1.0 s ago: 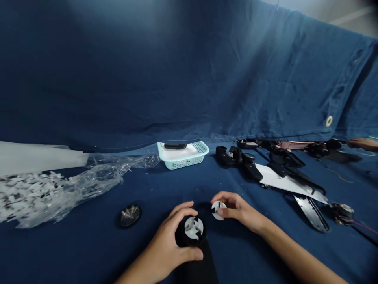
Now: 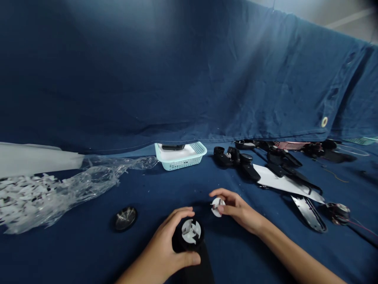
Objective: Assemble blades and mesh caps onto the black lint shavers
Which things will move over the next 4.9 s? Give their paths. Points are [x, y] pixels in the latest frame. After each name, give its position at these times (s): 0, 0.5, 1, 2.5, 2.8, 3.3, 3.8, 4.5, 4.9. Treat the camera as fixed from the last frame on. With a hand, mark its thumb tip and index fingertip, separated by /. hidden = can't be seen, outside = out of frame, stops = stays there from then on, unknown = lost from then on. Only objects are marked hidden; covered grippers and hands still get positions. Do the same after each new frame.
white round blade rotor: [218, 207] [239, 188] [233, 186] [225, 192] [224, 192] [224, 192] [225, 193] [226, 189] [225, 192]
black-rimmed metal mesh cap: [125, 219] [125, 219] [125, 219] [166, 199] [166, 201] [167, 201] [169, 206] [163, 206] [163, 209]
left hand: [201, 259]/[196, 214] [201, 259]/[195, 214] [200, 261]/[195, 215] [168, 212]/[168, 203] [169, 207]/[176, 187] [164, 207]/[161, 206] [172, 213]/[170, 198] [164, 212]/[161, 206] [168, 212]/[170, 196]
right hand: [217, 210]/[211, 197] [241, 184]/[231, 178] [236, 185]/[227, 177] [225, 190]/[220, 186] [224, 191]/[220, 186] [223, 191]/[219, 186] [223, 191]/[219, 187] [226, 187]/[222, 180] [224, 190]/[221, 182]

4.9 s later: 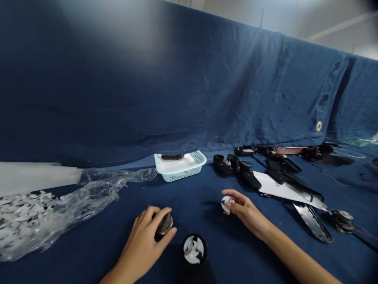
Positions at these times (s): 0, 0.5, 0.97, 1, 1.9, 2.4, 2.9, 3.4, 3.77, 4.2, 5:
white round blade rotor: [227, 204] [226, 203] [226, 202] [226, 202] [231, 196] [234, 195] [232, 197] [230, 199] [227, 204] [223, 207] [224, 208]
left hand: [170, 228]/[171, 210] [170, 232]/[171, 212] [166, 223]/[163, 208] [166, 223]/[162, 208] [164, 225]/[166, 205] [164, 225]/[167, 206] [165, 226]/[167, 206] [165, 221]/[163, 203] [164, 221]/[164, 207] [167, 224]/[168, 208] [195, 274]/[194, 233]
right hand: [227, 202]/[222, 193] [226, 202]/[221, 194] [227, 202]/[222, 193] [227, 201]/[222, 193] [232, 195]/[227, 188] [235, 193]/[229, 184] [232, 195]/[227, 187] [231, 198]/[225, 190] [225, 203]/[221, 200] [224, 204]/[220, 195] [211, 262]/[202, 229]

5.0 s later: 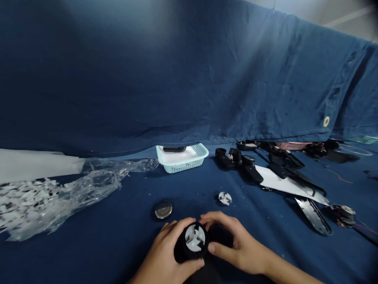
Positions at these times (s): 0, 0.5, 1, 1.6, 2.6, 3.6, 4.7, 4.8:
black lint shaver with fitted white blade: [195, 246] [198, 256] [201, 255] [200, 254] [200, 253] [200, 250] [196, 243] [196, 244]
left hand: [195, 260]/[195, 222] [196, 262]/[203, 227] [194, 261]/[202, 224] [198, 261]/[201, 223] [200, 263]/[201, 223] [201, 265]/[200, 224] [195, 254]/[192, 215] [196, 255]/[192, 220]
right hand: [211, 249]/[203, 218] [221, 263]/[203, 246] outside/[195, 239] outside/[197, 244] [215, 274]/[208, 249] [212, 275]/[206, 240] [217, 233]/[210, 218] [213, 234]/[207, 221]

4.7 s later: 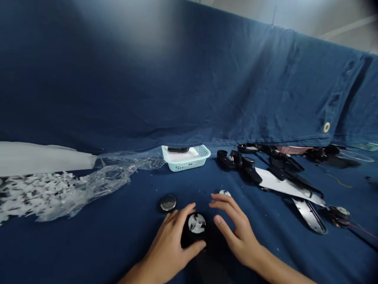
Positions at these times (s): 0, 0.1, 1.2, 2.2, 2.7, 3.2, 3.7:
black lint shaver with fitted white blade: [197, 232] [198, 231] [203, 238] [201, 239] stops
left hand: [197, 241]/[195, 206] [197, 241]/[194, 210] [194, 240]/[200, 231] outside/[206, 232] [205, 268]/[202, 220] [202, 259]/[198, 224] [206, 264]/[201, 225]
right hand: [217, 221]/[210, 209] [213, 222]/[208, 211] [205, 259]/[200, 206] stops

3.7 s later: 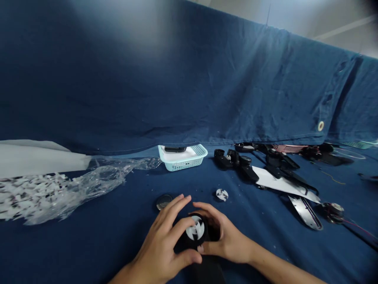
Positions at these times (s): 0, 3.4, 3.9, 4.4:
black lint shaver with fitted white blade: [197, 237] [195, 228] stops

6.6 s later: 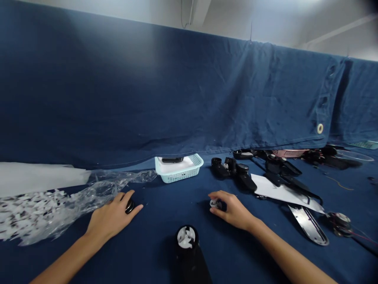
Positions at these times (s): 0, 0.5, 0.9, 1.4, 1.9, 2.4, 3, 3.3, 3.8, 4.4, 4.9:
white round blade rotor: [216, 204] [205, 198] [167, 195] [107, 230] [113, 228] [121, 225] stops
black-rimmed metal mesh cap: [129, 206] [123, 209] [116, 212] [116, 212] [119, 211] [99, 209] [99, 218] [108, 215] [120, 217] [119, 218] [116, 221]
left hand: [139, 203]/[133, 193] [157, 200]/[157, 190] [171, 203]/[170, 185] [118, 234]/[115, 218] [128, 220]/[129, 199] [104, 215]/[115, 203] [102, 230]/[114, 214] [114, 223]/[121, 216] [127, 220]/[132, 211] [122, 227]/[129, 202] [121, 233]/[121, 208]
right hand: [212, 210]/[208, 198] [205, 192]/[203, 192] [166, 186]/[166, 176] [179, 193]/[178, 184] [203, 212]/[196, 211] [209, 208]/[200, 212] [206, 212]/[197, 217] [205, 210]/[197, 216] [204, 207]/[199, 212] [263, 178]/[265, 173] [217, 225]/[203, 217]

